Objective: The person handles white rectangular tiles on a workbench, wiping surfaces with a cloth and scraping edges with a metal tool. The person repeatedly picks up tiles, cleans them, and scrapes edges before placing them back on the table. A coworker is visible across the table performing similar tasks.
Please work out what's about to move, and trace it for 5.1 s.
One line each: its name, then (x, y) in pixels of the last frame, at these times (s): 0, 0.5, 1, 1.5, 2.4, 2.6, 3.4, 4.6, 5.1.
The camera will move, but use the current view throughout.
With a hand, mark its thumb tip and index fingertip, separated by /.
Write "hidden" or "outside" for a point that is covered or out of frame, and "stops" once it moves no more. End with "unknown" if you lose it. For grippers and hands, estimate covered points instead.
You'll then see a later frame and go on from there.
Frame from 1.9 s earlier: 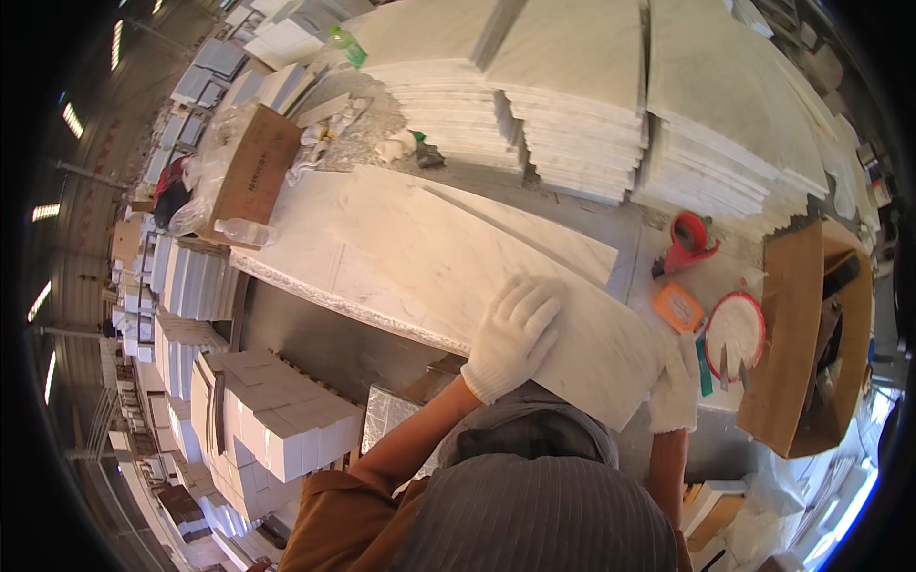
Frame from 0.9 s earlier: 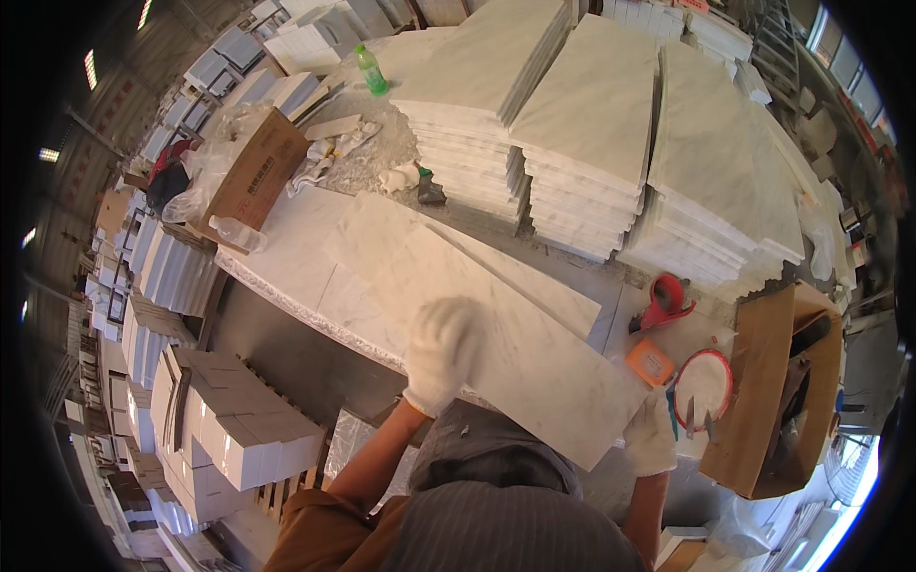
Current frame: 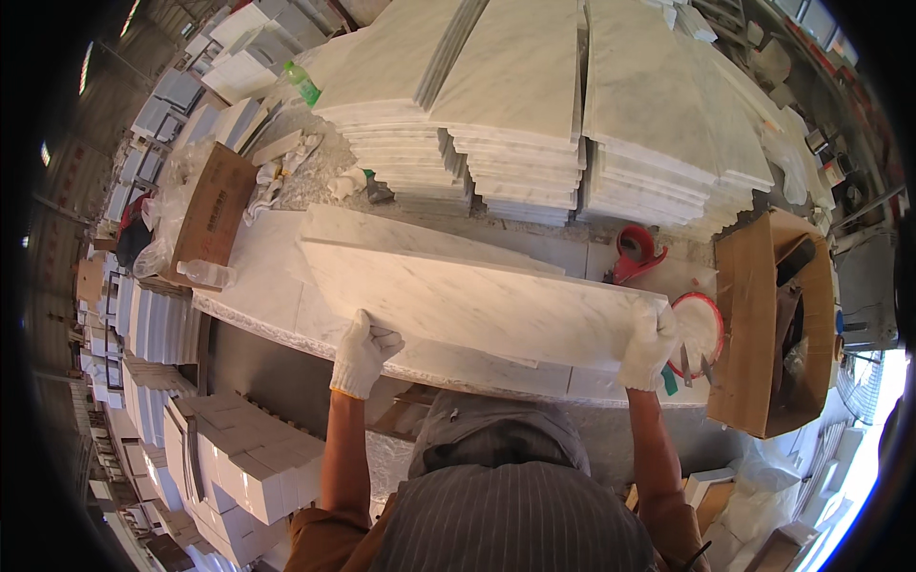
white marble tile: (469, 306) (459, 315) (490, 329) (489, 322) (500, 348) stops
flat metal scraper blade: (686, 363) (686, 363) (686, 363) (686, 363) (686, 363) (686, 363) (606, 399) (604, 409) (609, 392)
left hand: (357, 310)/(379, 319) (358, 315)/(378, 324) (392, 316)/(381, 287) (367, 306)/(377, 298) (469, 385)/(508, 358) (464, 383)/(504, 358) (481, 387)/(508, 360) (481, 380)/(508, 353) (477, 374)/(517, 346)
right hand: (641, 306)/(631, 300) (643, 311)/(628, 308) (605, 354)/(617, 339) (603, 365)/(611, 348) (656, 407)/(681, 384) (676, 389)/(700, 372) (625, 413)/(618, 398) (630, 417)/(620, 403) (634, 399)/(625, 388)

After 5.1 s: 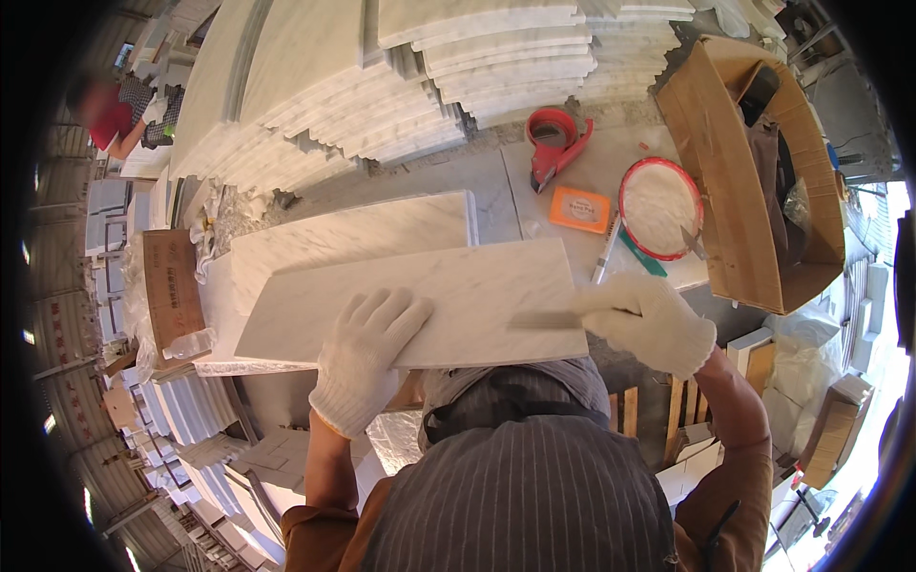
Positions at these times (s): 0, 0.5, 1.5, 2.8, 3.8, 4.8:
white marble tile: (412, 306) (411, 298) (395, 256) (396, 253) (401, 251) (392, 260)
flat metal scraper blade: (552, 320) (560, 307) (514, 261) (559, 206) (546, 201) (670, 241)
left hand: (402, 347)/(424, 305) (377, 330)/(418, 289) (374, 267)/(401, 231) (345, 269)/(372, 237) (363, 269)/(395, 232) (379, 267)/(364, 263)
right hand: (591, 319)/(577, 307) (604, 299)/(585, 290) (569, 230)/(538, 226) (583, 237)/(565, 210) (578, 252)/(563, 217) (652, 247)/(671, 205)

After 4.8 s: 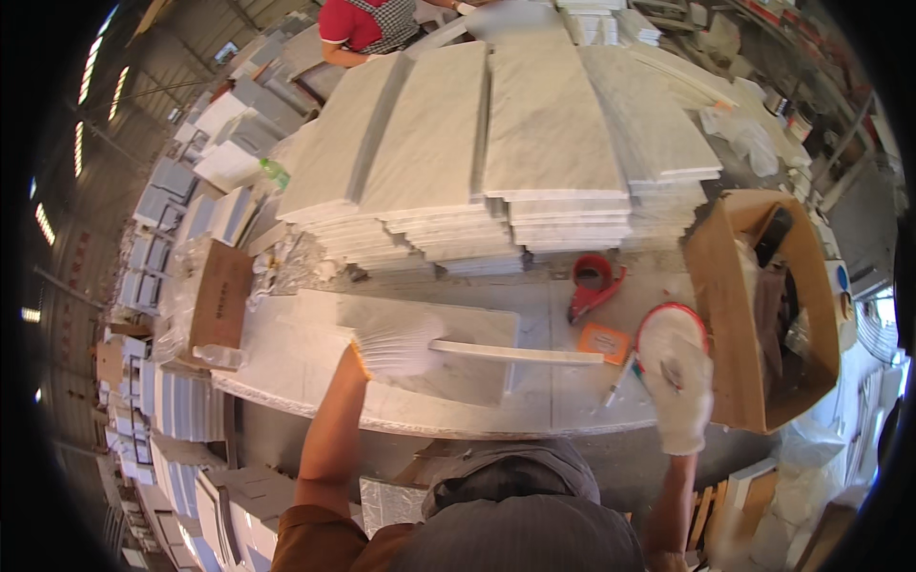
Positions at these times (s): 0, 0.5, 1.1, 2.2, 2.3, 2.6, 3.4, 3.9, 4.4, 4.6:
white marble tile: (451, 352) (460, 347) (415, 351) (367, 345) (366, 343) (364, 344) (367, 366) (398, 344) (396, 347) (398, 352)
green-handled tool with dark block: hidden hidden hidden (355, 254) (355, 254) (355, 254) (355, 254) (355, 254) (376, 245) (354, 252)
left hand: (440, 355)/(427, 348) (452, 350)/(464, 338) (446, 344)/(447, 308) (344, 335)/(340, 318) (345, 336)/(340, 321) (340, 340)/(333, 328) (344, 356)/(342, 339) (328, 283)/(334, 267) (372, 284)/(385, 259) (350, 287)/(360, 267)
right hand: (656, 375)/(676, 343) (622, 360)/(632, 329) (505, 366)/(532, 348) (495, 367)/(507, 347) (487, 368)/(500, 347) (463, 369)/(475, 347) (467, 378)/(474, 354) (499, 376)/(500, 353) (493, 368)/(492, 357) (490, 368)/(491, 356)

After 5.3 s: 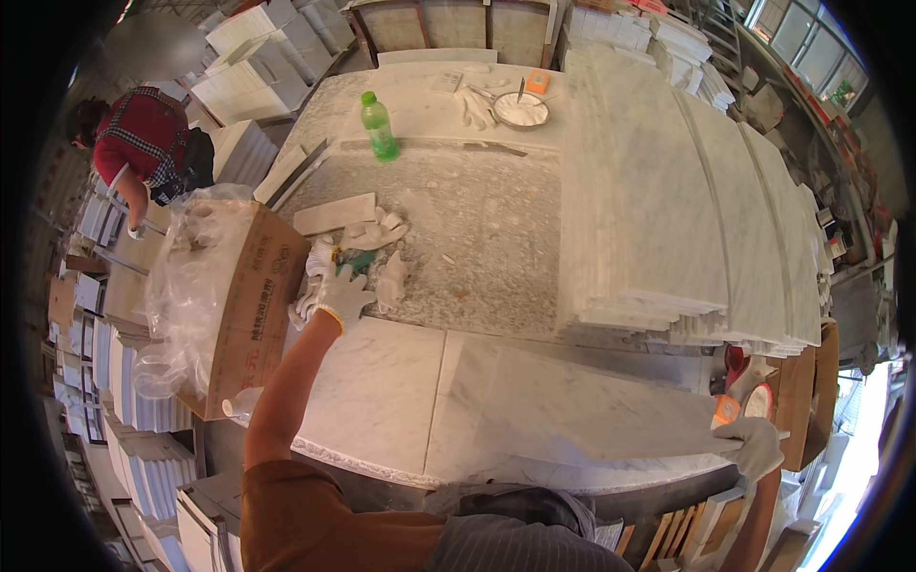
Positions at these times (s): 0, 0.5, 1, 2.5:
white marble tile: (572, 418) (573, 410) (579, 409) (627, 396)
left hand: (362, 314)/(369, 298) (377, 309)/(378, 300) (417, 315)/(415, 298) (568, 482)/(562, 463)
right hand: (719, 444)/(721, 434) (718, 446)/(721, 433) (719, 445)/(720, 434) (711, 431)/(709, 414)

